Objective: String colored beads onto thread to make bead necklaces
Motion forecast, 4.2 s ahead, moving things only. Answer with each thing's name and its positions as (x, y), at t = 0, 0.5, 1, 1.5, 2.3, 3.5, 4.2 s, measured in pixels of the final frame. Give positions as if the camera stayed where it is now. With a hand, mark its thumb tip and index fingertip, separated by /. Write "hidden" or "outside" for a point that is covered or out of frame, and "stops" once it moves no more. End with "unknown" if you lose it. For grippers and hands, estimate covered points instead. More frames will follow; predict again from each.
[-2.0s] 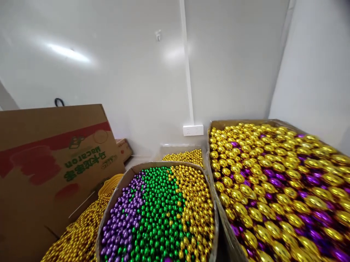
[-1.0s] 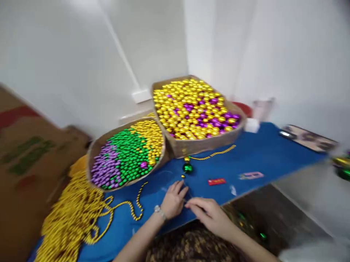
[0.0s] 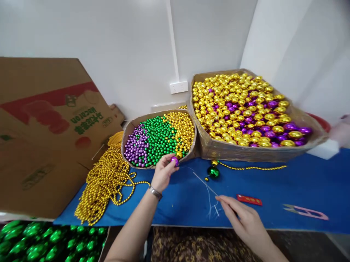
long beading needle: (205, 184) (196, 190) (198, 194) (200, 188) (191, 181) (193, 178) (197, 185)
large purple bead: (174, 161) (180, 172) (185, 181) (195, 182) (200, 189) stops
small green bead: hidden hidden hidden hidden (179, 168) (196, 182) (194, 183)
large gold bead: (179, 154) (179, 154) (179, 154) (179, 154) (179, 154) (183, 167) (186, 177)
left hand: (175, 160)/(174, 155) (176, 170)/(177, 166) (187, 182)/(182, 172) (175, 167)/(174, 158) (178, 166)/(181, 164) (180, 166)/(181, 161) (189, 180)/(188, 170)
right hand: (224, 205)/(216, 198) (215, 207)/(207, 200) (212, 208)/(204, 202) (212, 204)/(206, 198) (210, 200)/(203, 195) (213, 200)/(207, 194) (214, 200)/(208, 194)

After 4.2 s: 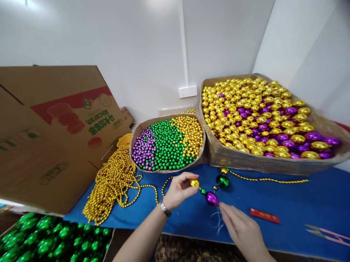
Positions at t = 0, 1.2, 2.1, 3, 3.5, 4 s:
long beading needle: (206, 194) (204, 192) (199, 192) (191, 190) (191, 191) (198, 188)
large purple bead: (212, 199) (213, 200) (209, 201) (204, 190) stops
large gold bead: (195, 184) (200, 185) (193, 186) (196, 195) (199, 200) (200, 201)
small purple bead: hidden hidden (188, 180) (200, 202) hidden hidden
left hand: (198, 188)/(197, 177) (152, 155)/(152, 154) (190, 181)/(188, 174) (123, 196)/(119, 185) unknown
right hand: (225, 213)/(218, 205) (217, 210)/(215, 209) (217, 209)/(216, 207) (207, 199)/(199, 192) (206, 205)/(198, 203) (206, 214)/(199, 209)

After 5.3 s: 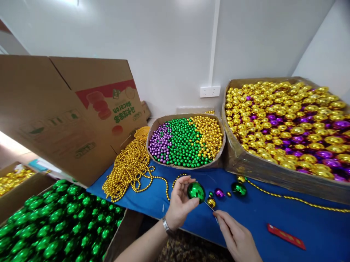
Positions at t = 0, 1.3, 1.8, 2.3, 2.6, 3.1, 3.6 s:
long beading needle: (208, 207) (215, 211) (214, 184) (217, 181) (216, 184) hidden hidden
large green bead: (196, 192) (204, 200) (221, 197) (223, 195) (222, 197) (228, 218) (241, 221)
small gold bead: hidden hidden hidden (210, 170) (211, 174) (226, 209) hidden
left hand: (198, 199)/(189, 178) (208, 213)/(202, 188) (207, 156)/(210, 158) (210, 169)/(210, 166) (212, 174)/(210, 170) (225, 207)/(225, 206) (251, 202)/(256, 204)
right hand: (220, 220)/(213, 214) (221, 220)/(215, 215) (234, 215)/(227, 209) (241, 215)/(233, 208) (241, 217)/(233, 209) (243, 230)/(236, 223) (254, 222)/(245, 209)

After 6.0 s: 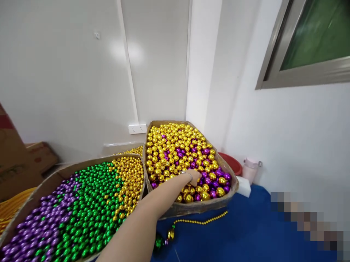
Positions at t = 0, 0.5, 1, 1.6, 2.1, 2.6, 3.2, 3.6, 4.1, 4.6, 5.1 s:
large purple bead: hidden (162, 180) (110, 214) (96, 260) outside outside outside outside outside outside outside
large gold bead: hidden (156, 179) (132, 203) (102, 234) stops

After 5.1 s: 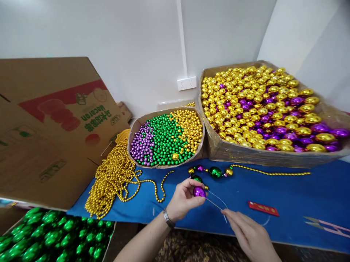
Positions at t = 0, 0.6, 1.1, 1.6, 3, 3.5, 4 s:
long beading needle: (214, 205) (212, 206) (207, 194) (203, 189) (203, 184) (200, 183) (204, 186)
large purple bead: (199, 193) (200, 197) (217, 203) (213, 198) (215, 196) stops
large gold bead: (175, 156) (175, 156) (175, 156) (175, 156) (177, 155) (186, 169) (196, 180)
small green bead: hidden hidden hidden (177, 162) (208, 188) stops
left hand: (206, 200)/(202, 185) (209, 208)/(205, 191) (166, 160)/(168, 158) (175, 160)/(178, 158) (180, 157)/(180, 149) (188, 170)/(189, 161) (197, 182)/(199, 174)
right hand: (232, 218)/(221, 211) (226, 219)/(216, 213) (231, 217)/(221, 207) (224, 212)/(216, 203) (227, 211)/(219, 202) (226, 209)/(217, 201) (225, 206)/(217, 197)

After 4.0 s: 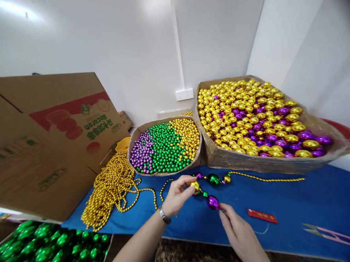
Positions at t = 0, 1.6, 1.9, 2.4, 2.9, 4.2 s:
long beading needle: (202, 192) hidden hidden hidden hidden (265, 184)
large purple bead: (213, 202) (215, 208) (213, 210) (214, 209) (213, 207) hidden
large gold bead: (195, 187) (202, 193) (199, 195) (197, 193) (196, 191) hidden
small green bead: (206, 195) (209, 201) (207, 202) (207, 201) (205, 200) hidden
left hand: (195, 187)/(197, 180) (153, 162)/(154, 161) (158, 160)/(159, 157) (182, 178)/(184, 175) (187, 182)/(187, 179) (221, 214)/(224, 211)
right hand: (223, 212)/(216, 204) (221, 214)/(217, 203) (220, 212)/(215, 204) (221, 211)/(216, 203) (221, 211)/(216, 203) (288, 190)/(277, 187)

